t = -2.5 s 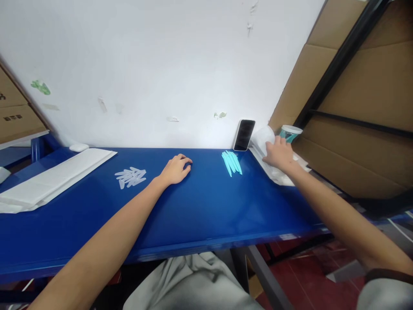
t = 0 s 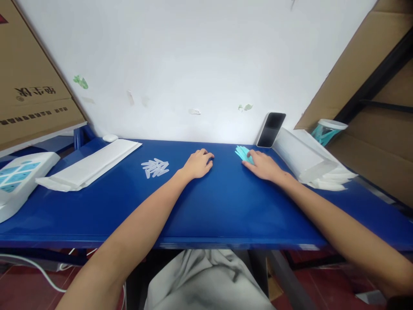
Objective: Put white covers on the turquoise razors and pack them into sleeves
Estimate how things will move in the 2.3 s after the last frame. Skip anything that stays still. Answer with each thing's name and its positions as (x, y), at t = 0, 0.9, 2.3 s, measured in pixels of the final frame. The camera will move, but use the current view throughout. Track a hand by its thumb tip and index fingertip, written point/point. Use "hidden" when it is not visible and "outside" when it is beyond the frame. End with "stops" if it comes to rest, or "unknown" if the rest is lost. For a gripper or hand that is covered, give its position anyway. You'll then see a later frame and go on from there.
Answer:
bunch of turquoise razors: (245, 155) (223, 160) (223, 165)
left hand: (212, 161)/(214, 158) (233, 184)/(239, 174) (240, 192)/(230, 174)
right hand: (243, 161)/(247, 159) (233, 171)/(226, 169) (233, 172)/(226, 164)

